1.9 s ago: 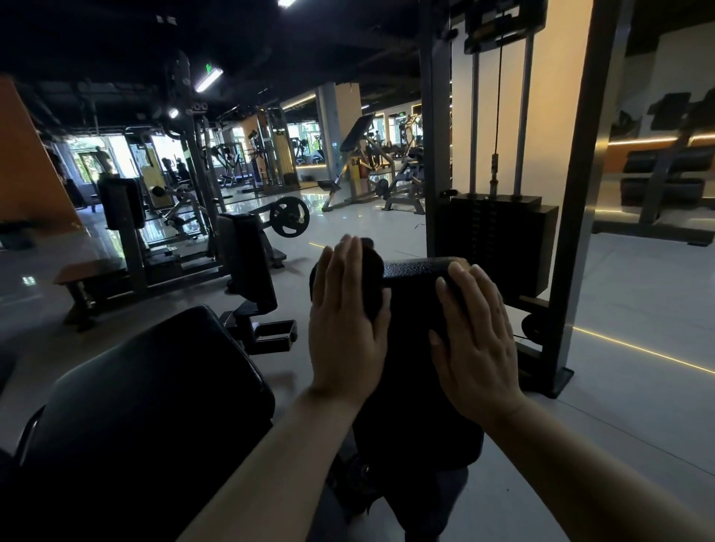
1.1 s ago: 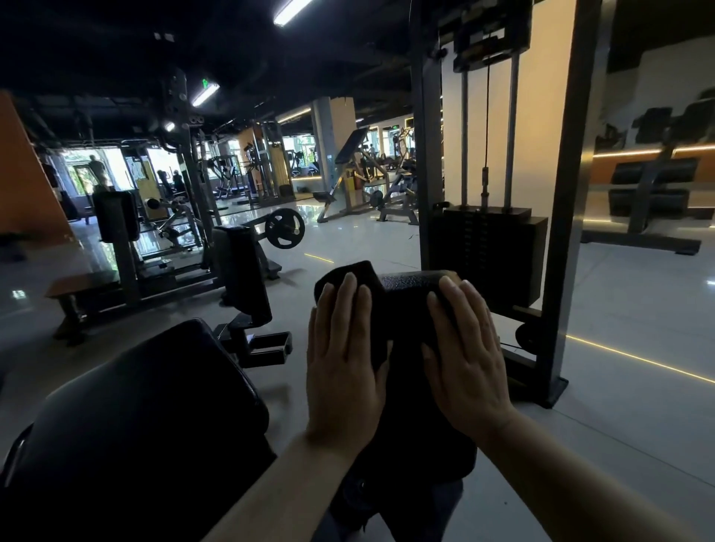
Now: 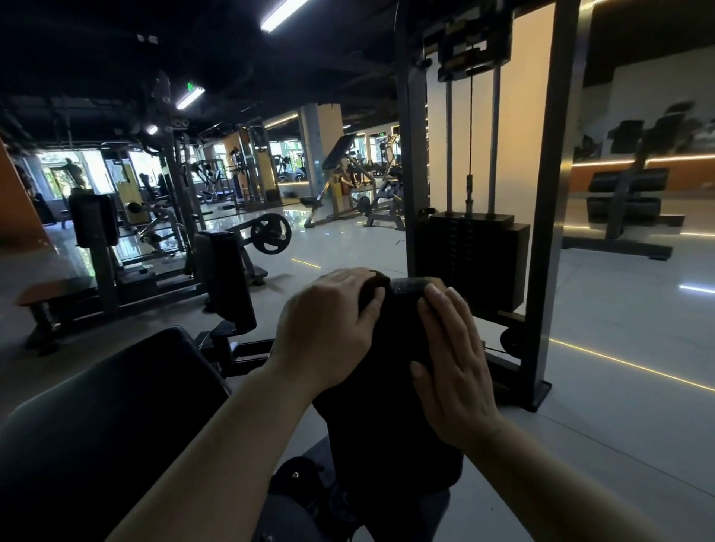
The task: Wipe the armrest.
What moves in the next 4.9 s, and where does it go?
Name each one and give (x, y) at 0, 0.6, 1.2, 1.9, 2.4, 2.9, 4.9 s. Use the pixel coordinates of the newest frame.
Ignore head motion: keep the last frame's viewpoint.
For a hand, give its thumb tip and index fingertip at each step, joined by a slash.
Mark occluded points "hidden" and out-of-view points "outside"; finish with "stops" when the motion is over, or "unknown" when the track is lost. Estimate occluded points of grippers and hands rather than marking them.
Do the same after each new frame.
black cleaning cloth: (360, 291) (360, 295) (327, 395) (333, 426) (327, 369) (320, 357) hidden
left hand: (382, 290)/(378, 274) (383, 294)/(374, 267) (378, 412)/(324, 368) (364, 429)/(316, 391) (348, 378)/(304, 345) (321, 361)/(304, 326) unknown

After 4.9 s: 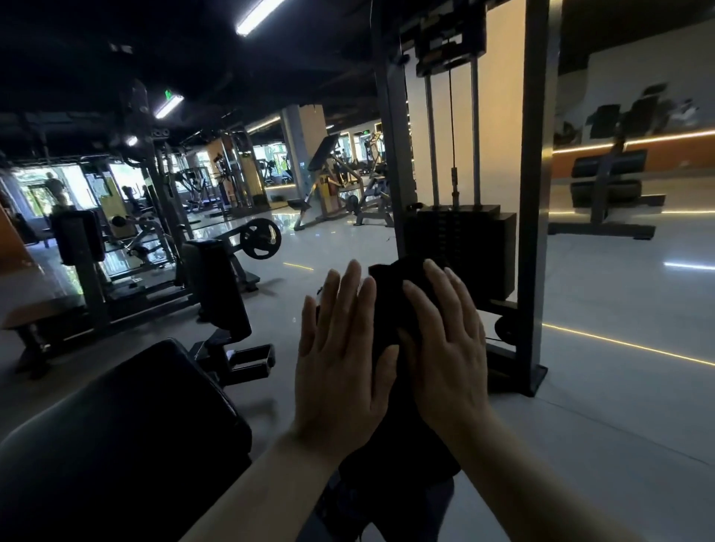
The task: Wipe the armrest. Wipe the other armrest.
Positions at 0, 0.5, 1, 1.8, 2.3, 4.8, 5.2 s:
black cleaning cloth: hidden (465, 426) (458, 421) (434, 421) (446, 406) hidden hidden

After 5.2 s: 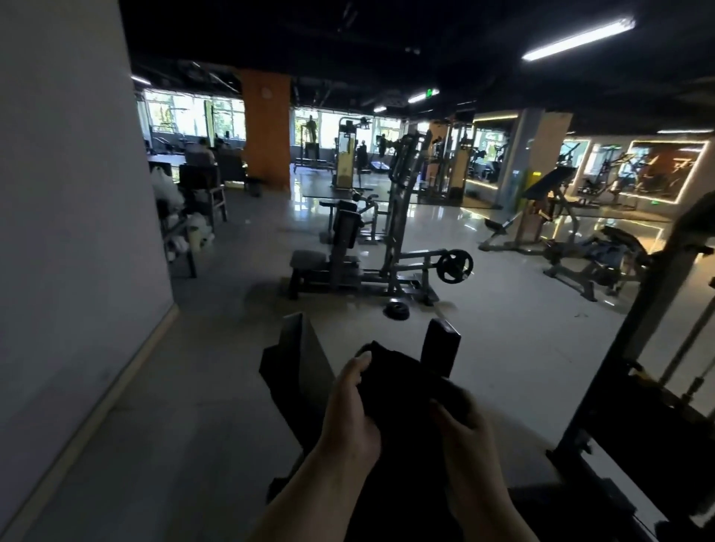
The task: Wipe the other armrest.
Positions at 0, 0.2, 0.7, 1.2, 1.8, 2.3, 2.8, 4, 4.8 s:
black cleaning cloth: hidden (308, 373) (147, 305) (168, 263) (251, 241) (326, 260) (386, 274) (439, 326) (438, 333)

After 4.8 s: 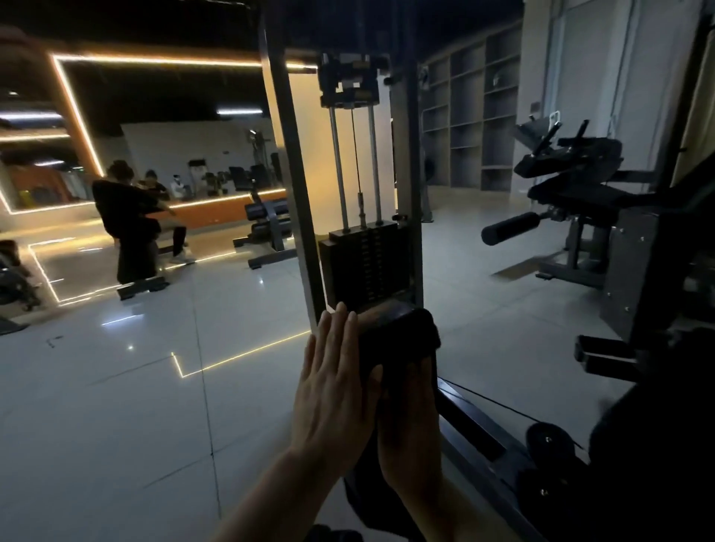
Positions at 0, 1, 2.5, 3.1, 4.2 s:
black cleaning cloth: (404, 352) (419, 354) (436, 377) (440, 416) (440, 432)
left hand: (372, 359)/(351, 311) (392, 354)/(365, 308) (397, 373)/(361, 324) (400, 371)/(361, 323) (401, 367)/(362, 322)
right hand: (379, 385)/(398, 347) (397, 370)/(409, 324) (414, 377)/(425, 336) (420, 404)/(436, 366) (408, 435)/(422, 396)

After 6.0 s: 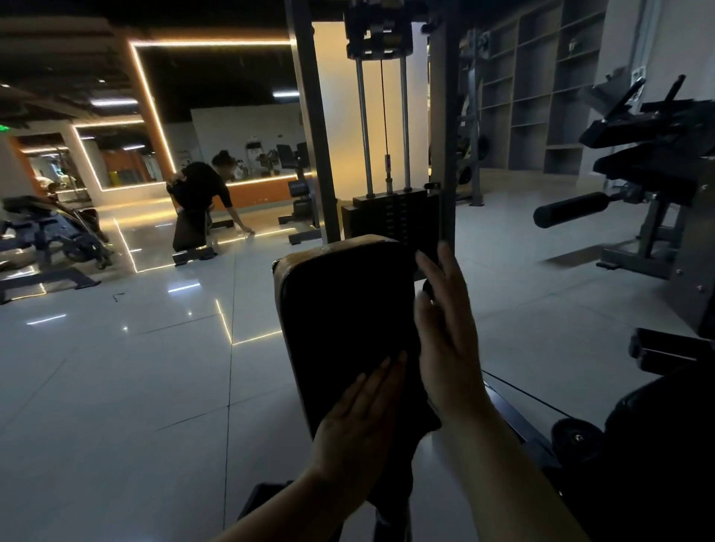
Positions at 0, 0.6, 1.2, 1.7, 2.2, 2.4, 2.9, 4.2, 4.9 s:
black cleaning cloth: (391, 397) (323, 315) (324, 308) (366, 412) (406, 333) (365, 350) (335, 378) (329, 381) (324, 375)
left hand: (384, 413)/(398, 364) (380, 352)/(346, 286) (355, 338)/(339, 277) (392, 424)/(382, 377) (417, 344)/(413, 289) (390, 364)/(389, 317) (377, 397)/(336, 352) (384, 396)/(321, 351) (372, 396)/(322, 345)
right hand: (434, 285)/(427, 244) (379, 243)/(352, 237) (411, 252)/(384, 234) (400, 268)/(389, 226) (436, 251)/(390, 231) (435, 248)/(389, 231) (397, 272)/(389, 234) (391, 337)/(410, 287) (395, 338)/(410, 288)

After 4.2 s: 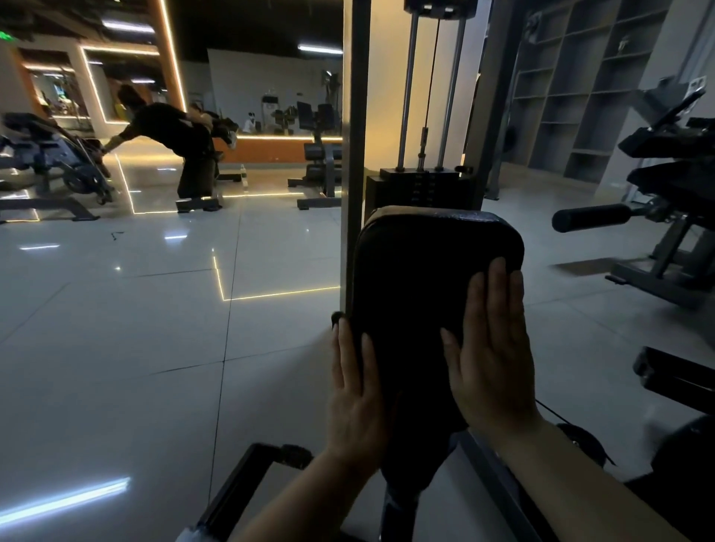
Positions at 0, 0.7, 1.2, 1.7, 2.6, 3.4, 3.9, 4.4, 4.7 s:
black cleaning cloth: (363, 358) (365, 351) (372, 331) (366, 371) (368, 328) (369, 412) (377, 285) outside hidden
left hand: (418, 381)/(362, 325) (416, 381)/(365, 319) (418, 344)/(359, 290) (415, 391)/(352, 334) (408, 327)/(348, 282) (421, 432)/(349, 370) (417, 305)/(362, 241) outside unknown
right hand: (444, 321)/(478, 271) (447, 323)/(478, 272) (444, 324)/(479, 270) (438, 324)/(479, 269) (438, 325)/(478, 269) (433, 325)/(476, 268) (436, 314)/(451, 254) outside unknown

